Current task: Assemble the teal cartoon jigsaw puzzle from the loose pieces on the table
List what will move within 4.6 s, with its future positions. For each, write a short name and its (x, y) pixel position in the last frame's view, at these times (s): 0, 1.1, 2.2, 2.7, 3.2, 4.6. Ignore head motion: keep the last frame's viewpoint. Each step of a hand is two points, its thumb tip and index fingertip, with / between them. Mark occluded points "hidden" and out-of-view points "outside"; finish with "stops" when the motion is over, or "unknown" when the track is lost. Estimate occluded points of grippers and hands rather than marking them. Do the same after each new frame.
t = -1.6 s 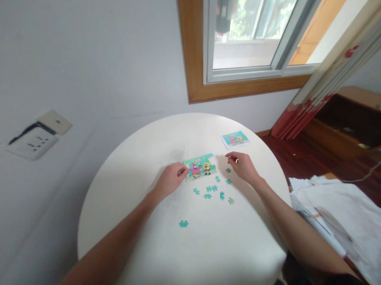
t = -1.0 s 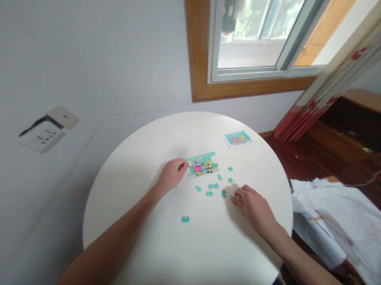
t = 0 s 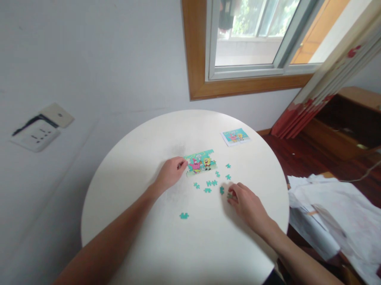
pale green jigsaw piece: (230, 196) (221, 155) (215, 164) stops
right hand: (233, 199)/(230, 197) (221, 157)/(221, 158) (218, 165)/(217, 165) (216, 166)/(218, 165) (217, 165)/(218, 165) (229, 157)/(228, 158)

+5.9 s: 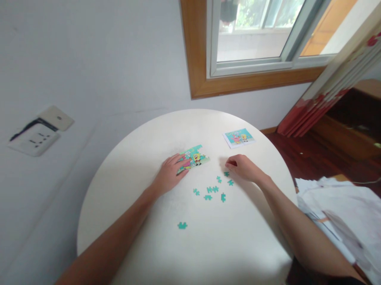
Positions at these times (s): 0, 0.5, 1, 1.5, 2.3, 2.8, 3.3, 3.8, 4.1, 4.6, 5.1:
partly assembled teal cartoon puzzle: (191, 158) (191, 160) (200, 168) stops
pale green jigsaw piece: (207, 159) (208, 159) (216, 172) stops
left hand: (187, 170)/(189, 161) (188, 171)/(183, 153) (194, 180)/(194, 160) (194, 181)/(194, 161) (192, 174)/(192, 159) (181, 164)/(184, 158) (196, 181)/(195, 161) (195, 182)/(195, 161) (195, 182)/(195, 161) (194, 182)/(195, 161) (192, 180)/(192, 160)
right hand: (228, 165)/(229, 170) (233, 162)/(230, 165) (228, 160)/(227, 164) (185, 238)/(182, 232) (197, 222)/(196, 224) (198, 215)/(199, 216) (227, 167)/(226, 169) (226, 172)/(225, 176) (216, 167)/(210, 164) (222, 162)/(214, 158) (231, 165)/(228, 167)

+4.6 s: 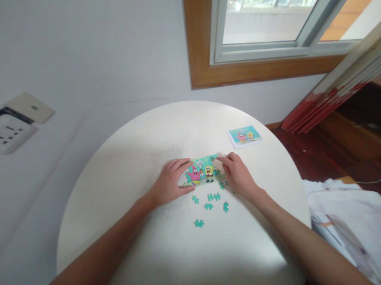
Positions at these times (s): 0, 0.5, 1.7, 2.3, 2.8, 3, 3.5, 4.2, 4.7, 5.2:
left hand: (194, 187)/(194, 163) (191, 185)/(191, 162) (191, 185)/(192, 162) (192, 188)/(195, 168) (202, 190)/(207, 173) (205, 189)/(210, 173) stops
right hand: (225, 165)/(216, 159) (235, 168)/(231, 171) (233, 181)/(232, 187) (227, 167)/(223, 169) (219, 159)/(214, 159) (218, 157)/(217, 154) (218, 156)/(218, 153) (217, 156)/(217, 154) (216, 156)/(218, 154) (214, 163)/(211, 164)

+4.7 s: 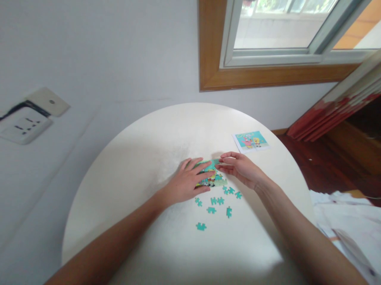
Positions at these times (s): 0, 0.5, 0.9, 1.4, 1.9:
right hand: (222, 160)/(224, 158) (219, 166)/(216, 168) (216, 171)/(217, 173) (216, 171)/(218, 173) (215, 167)/(214, 171)

